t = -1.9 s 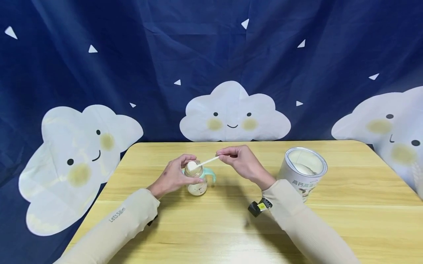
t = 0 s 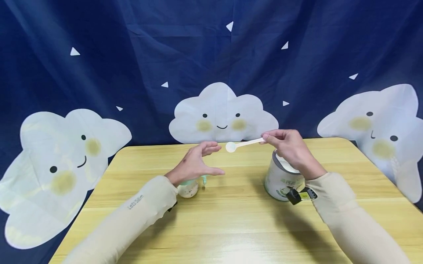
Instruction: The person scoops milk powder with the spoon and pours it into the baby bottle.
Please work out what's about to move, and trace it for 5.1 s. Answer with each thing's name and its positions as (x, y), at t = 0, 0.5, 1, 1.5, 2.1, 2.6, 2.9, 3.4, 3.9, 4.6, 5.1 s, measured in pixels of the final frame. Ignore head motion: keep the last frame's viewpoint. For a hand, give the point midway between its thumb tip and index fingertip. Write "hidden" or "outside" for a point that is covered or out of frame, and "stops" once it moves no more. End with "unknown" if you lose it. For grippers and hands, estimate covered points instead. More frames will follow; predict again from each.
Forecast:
white plastic measuring spoon: (245, 143) (266, 143) (290, 145) (301, 155) (295, 162) (296, 163) (298, 157) (301, 153) (300, 148) (280, 145) (264, 144)
left hand: (220, 158) (236, 160) (250, 163) (267, 166) (278, 166) (280, 167) (280, 167) (278, 166) (270, 162) (251, 157) (232, 152)
right hand: (261, 137) (284, 137) (308, 140) (320, 146) (302, 160) (302, 158) (314, 147) (319, 146) (318, 141) (299, 139) (282, 139)

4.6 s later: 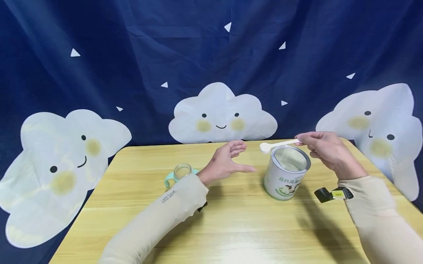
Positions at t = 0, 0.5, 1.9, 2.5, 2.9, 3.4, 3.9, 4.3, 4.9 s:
white plastic measuring spoon: (279, 144) (263, 143) (213, 149) (196, 159) (194, 163) (193, 165) (194, 163) (204, 159) (221, 153)
left hand: (249, 156) (231, 151) (186, 166) (184, 173) stops
right hand: (297, 138) (280, 138) (228, 142) (209, 149) (202, 153) (204, 159) (207, 157) (218, 152) (237, 146)

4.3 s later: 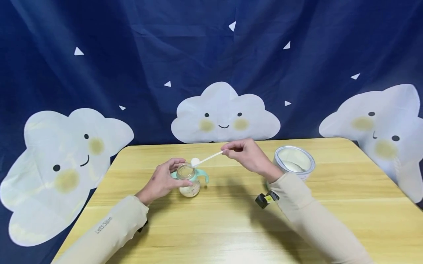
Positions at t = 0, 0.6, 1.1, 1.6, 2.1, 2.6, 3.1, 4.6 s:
white plastic measuring spoon: (208, 158) (225, 153) (235, 149) (244, 148) (258, 146) (273, 144) (290, 147) (300, 161)
right hand: (222, 152) (240, 146) (252, 143) (261, 142) (279, 140) (294, 139) (311, 142) (306, 153)

